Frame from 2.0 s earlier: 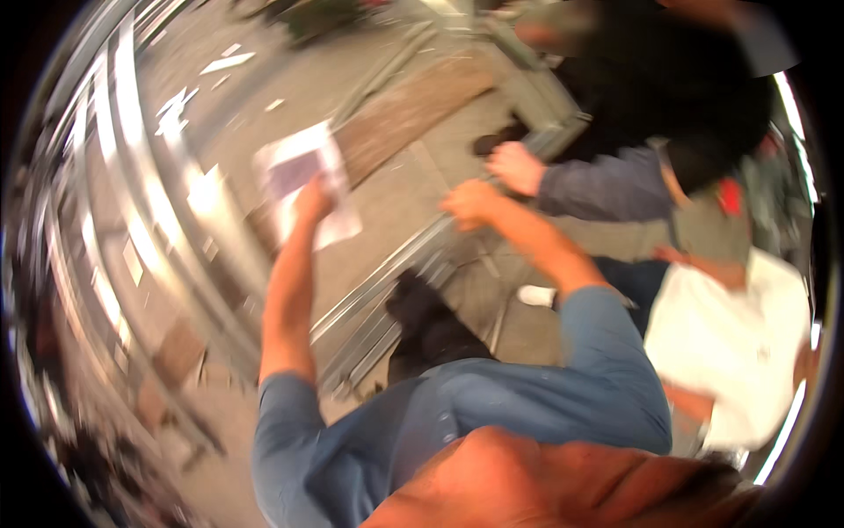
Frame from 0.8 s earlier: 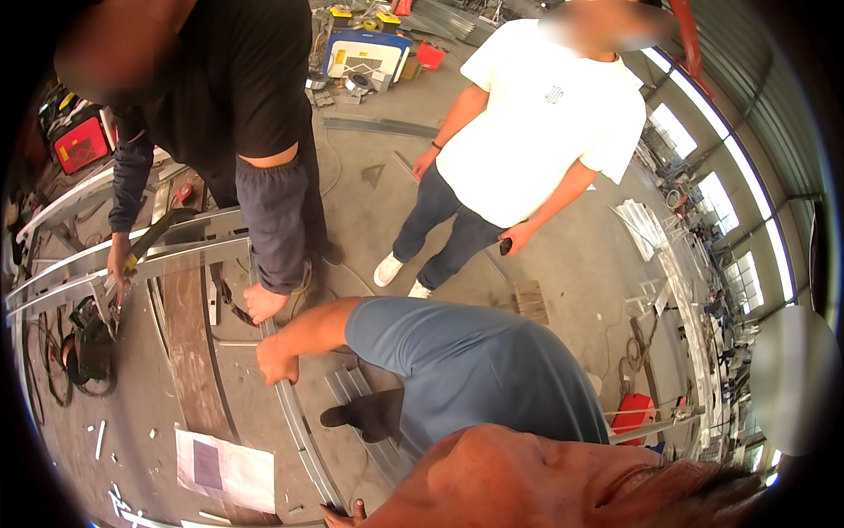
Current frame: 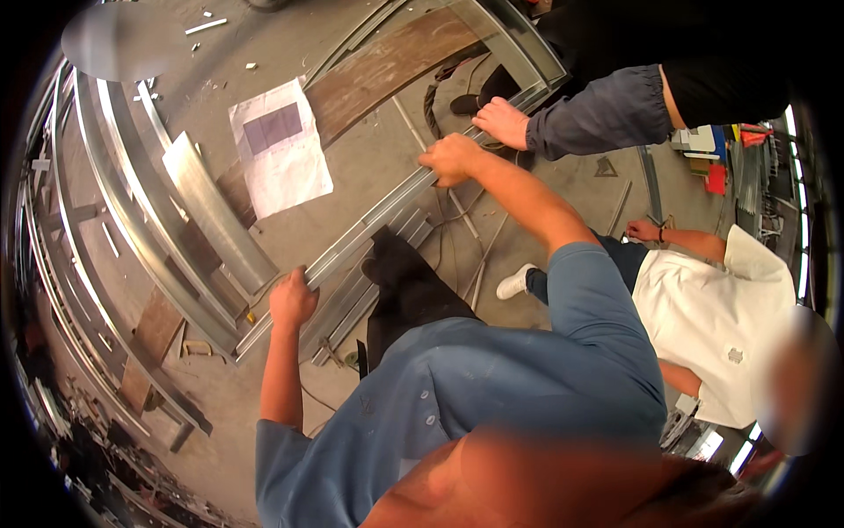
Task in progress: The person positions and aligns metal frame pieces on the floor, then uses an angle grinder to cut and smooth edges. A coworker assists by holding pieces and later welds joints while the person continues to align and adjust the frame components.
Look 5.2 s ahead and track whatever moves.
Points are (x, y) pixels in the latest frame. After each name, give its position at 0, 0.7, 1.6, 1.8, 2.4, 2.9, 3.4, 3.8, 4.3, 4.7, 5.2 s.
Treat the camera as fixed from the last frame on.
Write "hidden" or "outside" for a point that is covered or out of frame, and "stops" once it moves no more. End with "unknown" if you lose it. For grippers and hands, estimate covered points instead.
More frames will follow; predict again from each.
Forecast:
long silver metal bar: (380, 214) (370, 223) (365, 220) (367, 217) (356, 224) (377, 212) stops

